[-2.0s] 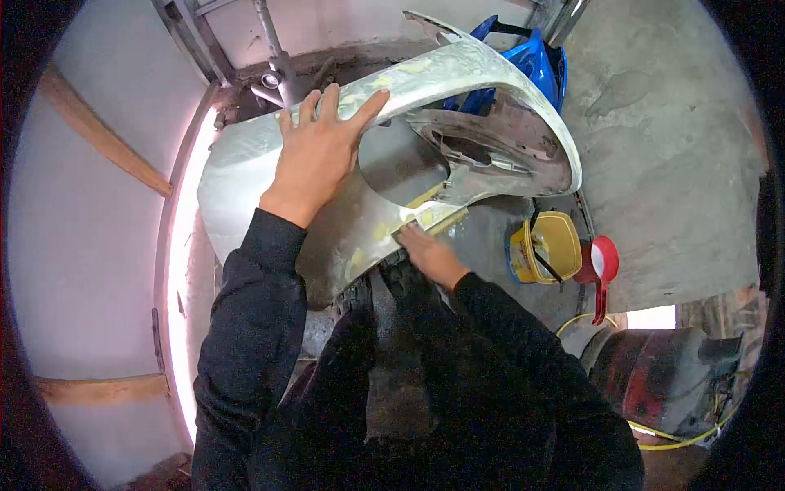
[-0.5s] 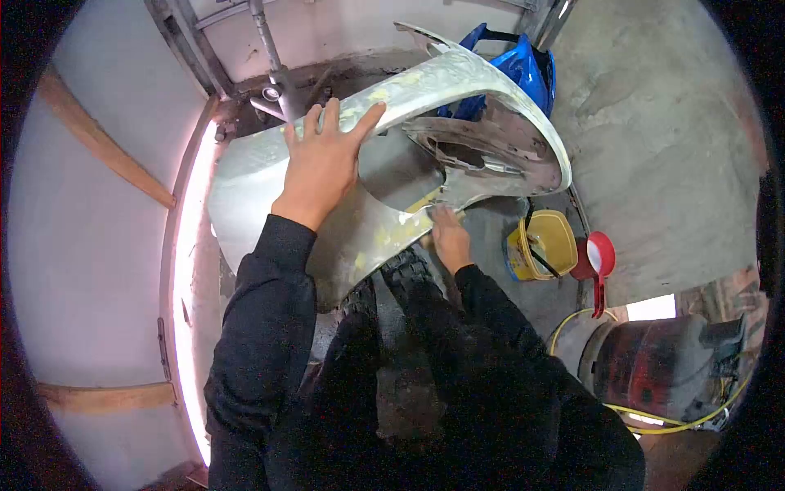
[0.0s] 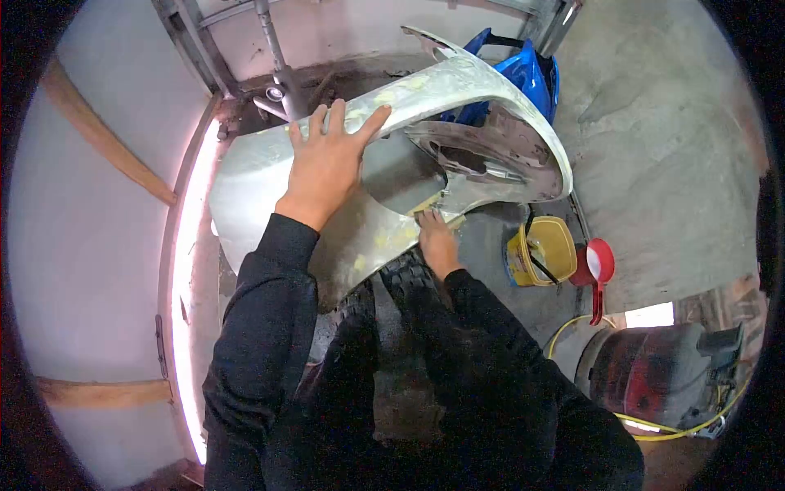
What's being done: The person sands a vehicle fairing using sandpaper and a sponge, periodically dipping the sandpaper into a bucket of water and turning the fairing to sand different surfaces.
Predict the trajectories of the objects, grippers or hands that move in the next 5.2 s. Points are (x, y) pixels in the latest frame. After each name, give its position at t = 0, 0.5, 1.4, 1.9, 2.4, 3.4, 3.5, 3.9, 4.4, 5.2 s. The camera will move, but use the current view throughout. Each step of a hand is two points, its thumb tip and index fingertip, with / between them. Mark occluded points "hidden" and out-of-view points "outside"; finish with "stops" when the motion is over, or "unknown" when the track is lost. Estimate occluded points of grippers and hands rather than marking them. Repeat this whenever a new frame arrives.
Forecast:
white scooter fairing with yellow filler patches: (364, 203) (360, 206) (361, 202) (365, 201) (359, 205) (353, 209) (347, 202) (330, 224) (332, 236) (368, 160)
dark piece of sandpaper: (424, 216) (421, 220) (440, 213) (437, 216) (408, 226) (407, 231) (396, 255) (400, 275) (397, 271) (413, 198)
left hand: (346, 149)/(385, 104) (346, 154)/(383, 108) (349, 149)/(387, 104) (347, 149)/(385, 104) (346, 151)/(384, 106) (351, 149)/(370, 102) (341, 155)/(356, 100) (337, 155)/(356, 96) (339, 159)/(353, 107) (360, 108)/(388, 65)
right hand: (422, 228)/(420, 213) (417, 242)/(415, 230) (436, 229)/(435, 213) (417, 234)/(434, 208) (386, 257)/(404, 225) (397, 269)/(400, 234) (402, 286)/(394, 250) (422, 304)/(402, 266) (406, 294)/(392, 261) (394, 225)/(408, 194)

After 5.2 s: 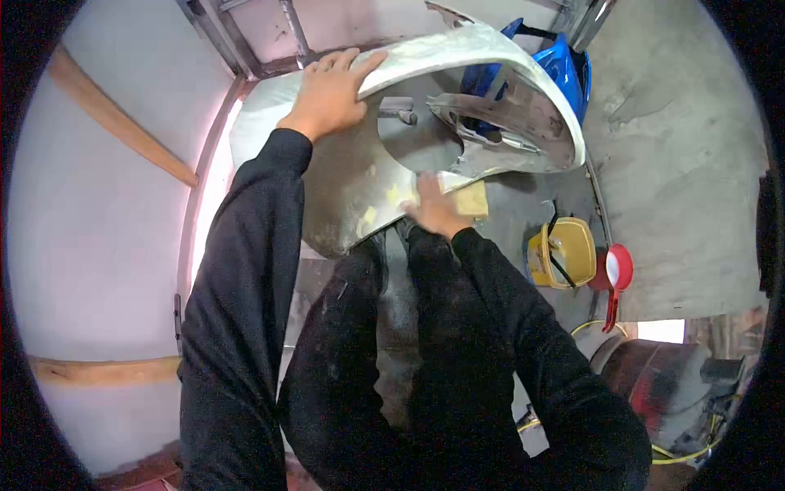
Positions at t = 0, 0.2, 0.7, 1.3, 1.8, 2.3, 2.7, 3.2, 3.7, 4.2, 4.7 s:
dark piece of sandpaper: (426, 182) (433, 176) (433, 179) (428, 198) (442, 188) (444, 170) (434, 186) (441, 178) (439, 178) (438, 180) (425, 184)
left hand: (360, 98)/(385, 53) (361, 97)/(386, 51) (361, 95)/(386, 50) (362, 101)/(384, 53) (357, 101)/(382, 52) (358, 102)/(382, 53) (362, 104)/(384, 53) (364, 102)/(387, 51) (351, 117)/(380, 52) (353, 113)/(380, 51) (345, 111)/(367, 49)
right hand: (404, 209)/(421, 177) (413, 199)/(433, 171) (416, 208)/(432, 177) (433, 206)/(435, 192) (442, 184)/(441, 174) (443, 173)/(445, 166) (432, 199)/(426, 188) (438, 189)/(434, 178) (438, 188)/(437, 179) (432, 192)/(430, 184) (420, 200)/(416, 192)

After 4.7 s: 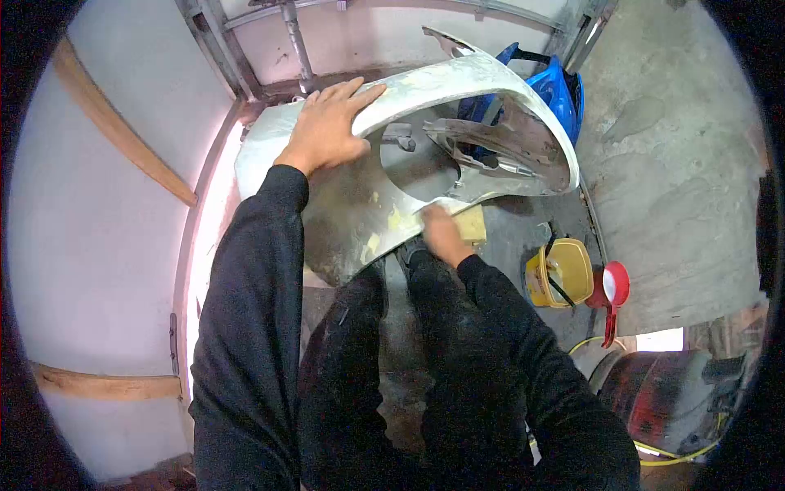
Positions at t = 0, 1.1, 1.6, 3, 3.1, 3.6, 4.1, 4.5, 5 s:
white scooter fairing with yellow filler patches: (372, 174) (350, 266) (335, 276) (331, 285) (333, 272) (328, 257) (324, 242) (331, 256) (329, 253)
dark piece of sandpaper: (426, 214) (457, 271) (413, 299) (437, 292) (415, 304) (415, 302) (410, 304) (421, 311) (417, 314)
left hand: (357, 142)/(381, 83) (320, 197)/(341, 116) (299, 235)/(303, 173) (284, 221)/(310, 157) (280, 195)/(311, 133) (289, 189)/(305, 124) (405, 341)/(375, 325) (376, 335)/(384, 326) (371, 338)/(377, 319)
right hand: (421, 229)/(416, 221) (465, 282)/(456, 275) (418, 315)/(409, 303) (431, 310)/(429, 305) (420, 316)/(413, 306) (424, 315)/(409, 286) (420, 317)/(404, 287) (433, 318)/(415, 297) (429, 321)/(407, 303)

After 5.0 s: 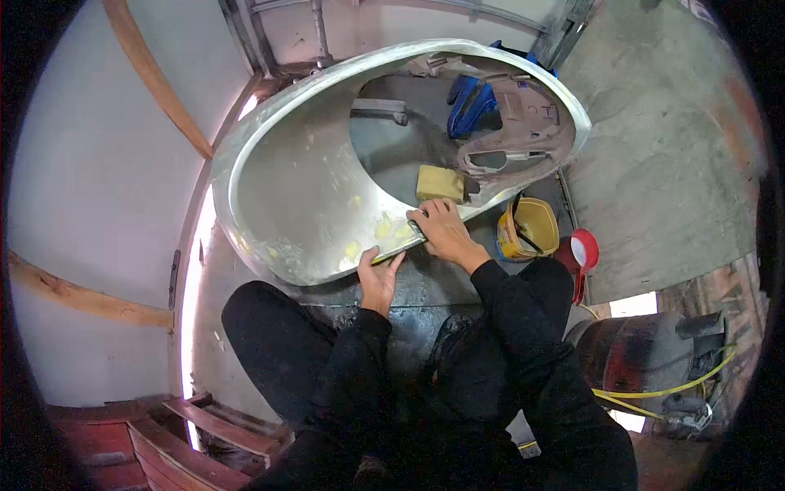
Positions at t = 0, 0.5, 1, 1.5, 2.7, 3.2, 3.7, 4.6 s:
white scooter fairing with yellow filler patches: (350, 169) (352, 152) (340, 148) (340, 146) (353, 111) (349, 128) (353, 131) (377, 138)
dark piece of sandpaper: (417, 227) (416, 216) (410, 217) (409, 217) (403, 196) (405, 207) (413, 200) (423, 198)
left hand: (376, 246)/(380, 237) (367, 242)/(373, 232) (354, 246)/(360, 239) (352, 245)/(357, 239) (338, 208)/(343, 203) (346, 224)/(347, 218) (361, 219)/(365, 214) (378, 219)/(380, 216)
right hand: (426, 237)/(410, 214) (423, 231)/(407, 209) (414, 235)/(398, 210) (412, 243)/(398, 212) (402, 226)/(391, 187) (409, 230)/(395, 202) (417, 224)/(403, 195) (427, 215)/(413, 191)

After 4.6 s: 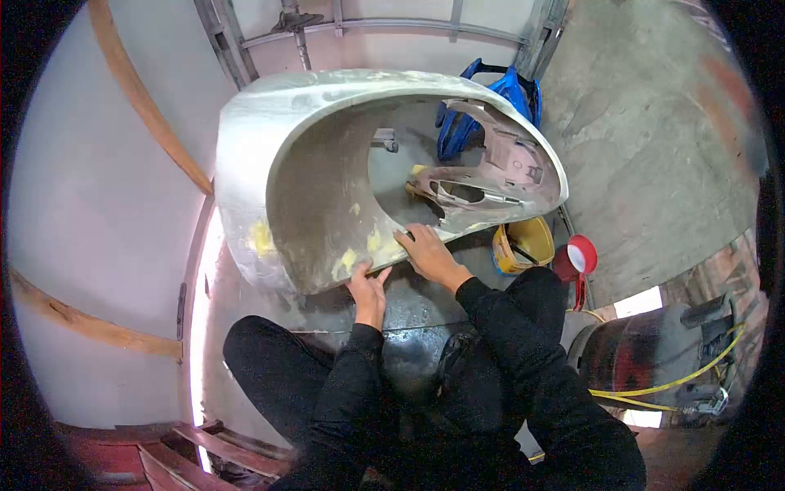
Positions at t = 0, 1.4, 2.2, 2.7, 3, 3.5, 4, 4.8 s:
white scooter fairing with yellow filler patches: (358, 182) (356, 188) (356, 200) (356, 202) (356, 202) (359, 202) (360, 205) (346, 227)
dark piece of sandpaper: (407, 237) (409, 234) (424, 244) (423, 242) (426, 239) (409, 254) (402, 261) (495, 285)
yellow bucket with black handle: (524, 244) (524, 244) (524, 244) (524, 244) (524, 244) (524, 244) (524, 244) (531, 268)
left hand: (365, 260)/(367, 257) (306, 253)/(228, 231) (307, 277)/(229, 255) unknown
right hand: (413, 252)/(396, 232) (419, 252)/(402, 232) (421, 256)/(416, 251) (424, 256)/(422, 250) (426, 250)/(423, 246) (416, 262)/(411, 257) (416, 265)/(408, 259) (500, 275)/(498, 271)

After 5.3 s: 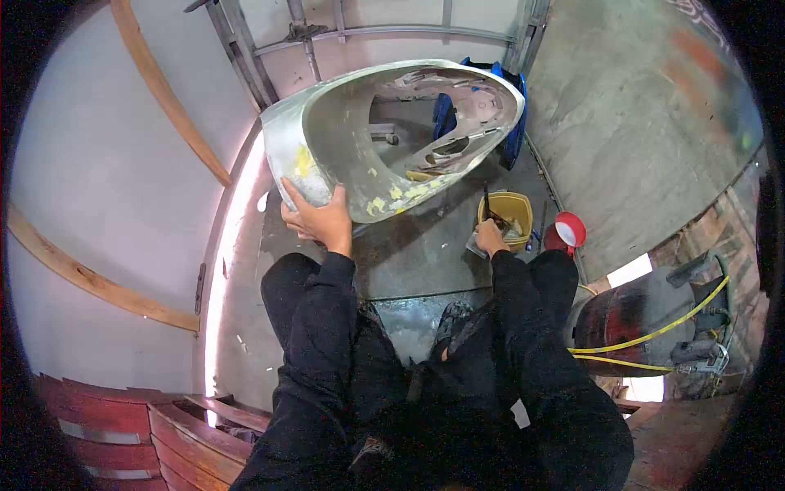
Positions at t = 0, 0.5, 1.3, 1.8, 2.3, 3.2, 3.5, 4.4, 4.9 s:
white scooter fairing with yellow filler patches: (362, 145) (366, 139) (374, 136) (371, 137) (370, 136) (374, 132) stops
dark piece of sandpaper: (476, 244) (475, 248) (434, 250) (438, 184) (406, 193) (433, 176) (432, 178) (422, 174) (416, 183)
yellow bucket with black handle: (505, 220) (503, 218) (451, 209) (433, 184) stops
left hand: (339, 189)/(282, 181) (340, 185)/(284, 174) (338, 187)/(284, 174) (343, 187)/(283, 172) (341, 184)/(283, 170) (345, 185)/(287, 166) stops
right hand: (477, 233)/(479, 229) (476, 232)/(479, 228) (433, 239)/(427, 236) (446, 183)/(443, 176) (408, 201)/(405, 197) (426, 189)/(427, 190) (430, 185)/(431, 185) (422, 181)/(419, 176) (415, 191)/(416, 190)

